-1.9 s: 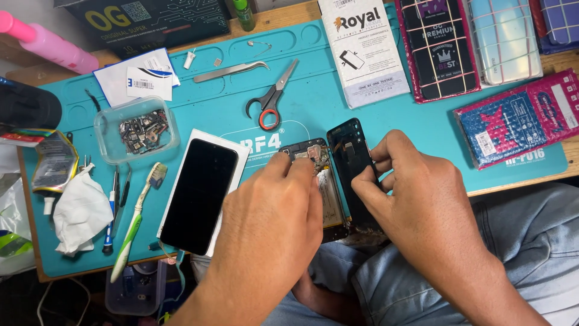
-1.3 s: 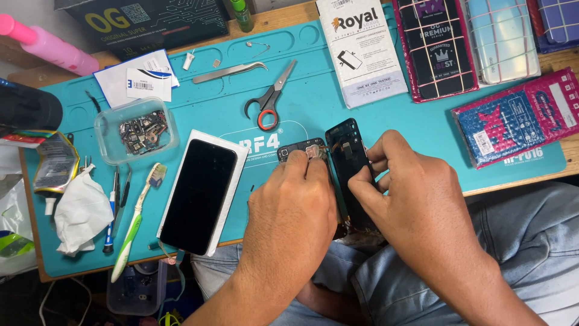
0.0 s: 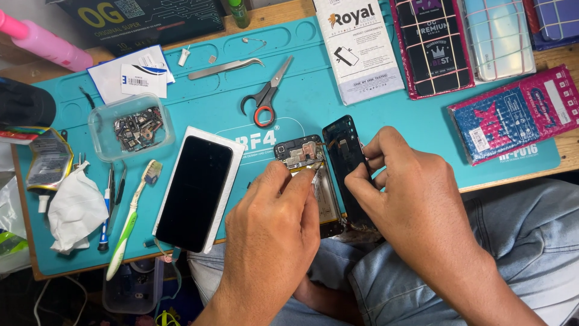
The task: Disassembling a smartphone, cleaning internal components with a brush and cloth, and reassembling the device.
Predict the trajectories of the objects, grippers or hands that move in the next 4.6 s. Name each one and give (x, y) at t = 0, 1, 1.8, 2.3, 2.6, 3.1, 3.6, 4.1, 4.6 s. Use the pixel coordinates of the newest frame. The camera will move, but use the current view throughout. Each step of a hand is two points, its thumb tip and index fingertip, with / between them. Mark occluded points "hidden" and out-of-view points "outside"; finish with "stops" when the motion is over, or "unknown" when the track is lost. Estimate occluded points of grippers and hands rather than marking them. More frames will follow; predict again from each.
silver and gold precision screwdriver: (315, 175) (316, 175) hidden hidden hidden (299, 181) (290, 175) (292, 174) hidden
left hand: (306, 190)/(307, 179) (306, 189)/(306, 184) (303, 192)/(319, 157) (305, 183)/(300, 190) (298, 178)/(297, 197) (285, 193)/(298, 182) (297, 179)/(296, 180) (298, 177)/(294, 181) (304, 172)/(320, 177)

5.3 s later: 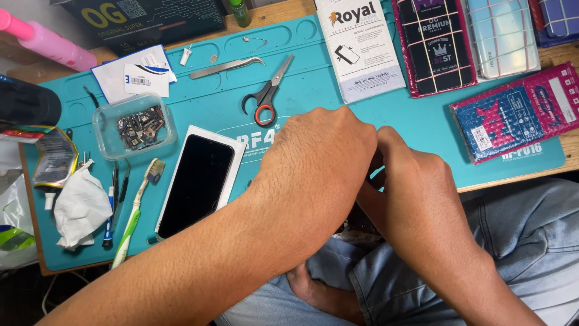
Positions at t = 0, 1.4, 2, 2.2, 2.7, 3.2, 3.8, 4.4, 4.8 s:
black Vivo phone back cover: (360, 216) (351, 170) (349, 170) (348, 171) (347, 164) (344, 147) (339, 156) (307, 191) (305, 191)
left hand: (317, 173)/(340, 181) (316, 152)/(298, 175) (198, 87)/(215, 77) (191, 90)/(220, 84) (322, 176)/(335, 155) (347, 158)/(353, 141) (363, 176)/(343, 149) (289, 190)/(274, 171) (285, 191)/(270, 174)
right hand: (356, 182)/(369, 161) (365, 173)/(375, 162) (361, 168)/(373, 161) (361, 168)/(373, 161) (357, 173)/(371, 165) (356, 179)/(363, 167) (348, 198)/(353, 161) (358, 187)/(349, 161) (331, 201)/(330, 169)

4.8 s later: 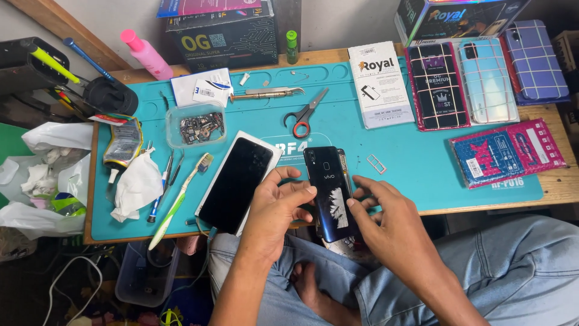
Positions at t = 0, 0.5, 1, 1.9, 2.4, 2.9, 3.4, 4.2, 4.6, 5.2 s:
black Vivo phone back cover: (329, 193) (330, 193) (331, 193) (330, 190) (327, 191) (328, 191) (328, 196) (394, 173) (400, 175) (403, 176)
smartphone body with battery: (345, 181) hidden hidden hidden hidden (328, 194) (328, 199) (412, 183) (428, 184) (428, 185)
left hand: (314, 189)/(302, 175) (311, 190)/(300, 175) (313, 197)/(303, 186) (314, 210)/(299, 190) (311, 214)/(295, 193) (320, 215)/(298, 201) (354, 227)/(304, 198) (403, 217)/(372, 184) (405, 214)/(379, 179) (403, 212)/(388, 178)
right hand: (351, 202)/(351, 179) (350, 200)/(354, 175) (348, 204)/(359, 174) (355, 192)/(355, 176) (353, 193)/(353, 181) (338, 191)/(335, 181) (344, 183)/(310, 180) (433, 180)/(420, 172) (450, 183)/(408, 175) (454, 182)/(403, 166)

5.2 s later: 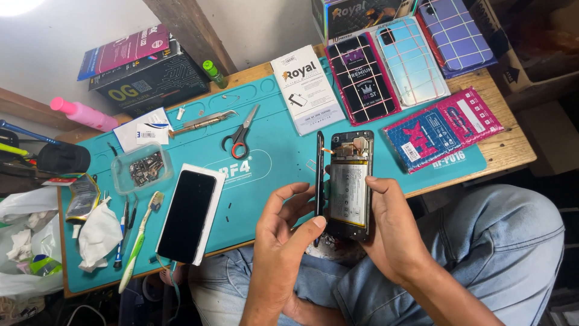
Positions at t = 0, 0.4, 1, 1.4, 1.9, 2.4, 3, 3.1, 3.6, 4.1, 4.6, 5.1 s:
black Vivo phone back cover: (319, 183) (321, 186) (296, 187) (287, 190) (287, 188) (300, 187) (299, 178) (301, 178) (303, 184) (305, 188) (302, 188) (308, 188)
smartphone body with battery: (350, 186) (354, 185) (331, 192) (321, 202) (322, 201) (332, 195) (331, 193) (331, 194) (332, 199) (328, 202) stops
left hand: (321, 219)/(310, 187) (319, 222)/(309, 187) (299, 192)/(292, 192) (294, 196)/(283, 187) (302, 193)/(281, 178) (297, 204)/(306, 194) (291, 198)/(291, 166) (293, 200)/(295, 164) (292, 216)/(296, 177) (294, 223)/(295, 181) (295, 220)/(297, 181) (308, 217)/(301, 178)
right hand: (371, 179)/(328, 170) (330, 206)/(328, 196) (314, 212)/(312, 189) (329, 209)/(301, 195) (335, 206)/(306, 200) (351, 198)/(322, 178) (351, 196)/(322, 175) (350, 198)/(322, 176) (348, 205)/(326, 171) (348, 209)/(327, 173) (347, 207)/(329, 172) (345, 203)/(326, 170)

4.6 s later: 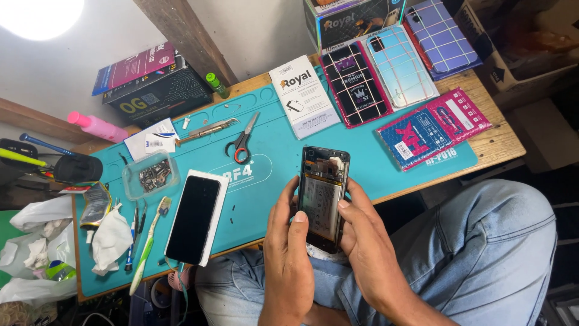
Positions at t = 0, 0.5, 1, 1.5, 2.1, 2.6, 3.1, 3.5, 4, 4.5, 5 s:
black Vivo phone back cover: (301, 187) (306, 186) (322, 195) (336, 191) (325, 231) (337, 189) (318, 223) (305, 248) (314, 239) (319, 204) (305, 211)
smartphone body with battery: (323, 199) (325, 198) (342, 184) (337, 194) (325, 231) (337, 189) (318, 223) (305, 248) (314, 239) (321, 207) (306, 227)
left hand: (295, 216)/(296, 180) (306, 213)/(300, 178) (333, 217)/(314, 178) (348, 233)/(323, 180) (292, 176)/(291, 203) (318, 232)/(329, 242) (277, 208)/(284, 184) (297, 185)/(299, 198) (274, 188)/(278, 214) (307, 242)/(317, 234) (236, 240)/(262, 217)
right hand: (343, 202)/(327, 172) (341, 198)/(323, 170) (338, 201)/(328, 172) (336, 190)/(339, 175) (320, 213)/(314, 194) (334, 169)/(332, 147) (314, 206)/(308, 183) (298, 235)/(289, 214) (307, 221)/(297, 200) (332, 183)/(332, 151) (340, 208)/(341, 191)

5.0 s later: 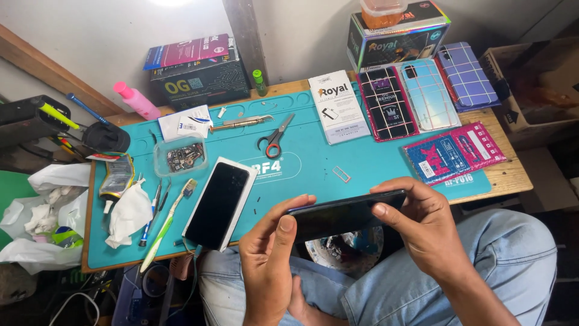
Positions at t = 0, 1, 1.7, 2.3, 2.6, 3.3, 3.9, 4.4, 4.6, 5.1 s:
black Vivo phone back cover: (346, 203) (358, 216) (341, 158) (371, 140) (372, 149) (354, 158) (384, 163) (393, 164) (393, 164) (365, 151)
smartphone body with battery: (346, 217) (358, 223) (343, 167) (378, 156) (372, 159) (354, 165) (384, 166) (393, 167) (393, 167) (377, 167)
left hand: (289, 217)/(309, 201) (337, 223)/(334, 218) (316, 177)/(313, 167) (360, 146)/(357, 136) (343, 165)/(329, 139) (335, 168)/(331, 158) (386, 166)/(383, 153) (388, 166)/(388, 158) (398, 161)/(397, 153) (365, 160)/(357, 153)
right hand: (374, 207)/(375, 191) (374, 221)/(370, 214) (362, 159)/(370, 134) (365, 181)/(368, 128) (381, 158)/(390, 142) (378, 171)/(386, 138) (382, 176)/(383, 159) (386, 178)/(387, 163) (389, 176)/(393, 164) (438, 135)/(422, 157)

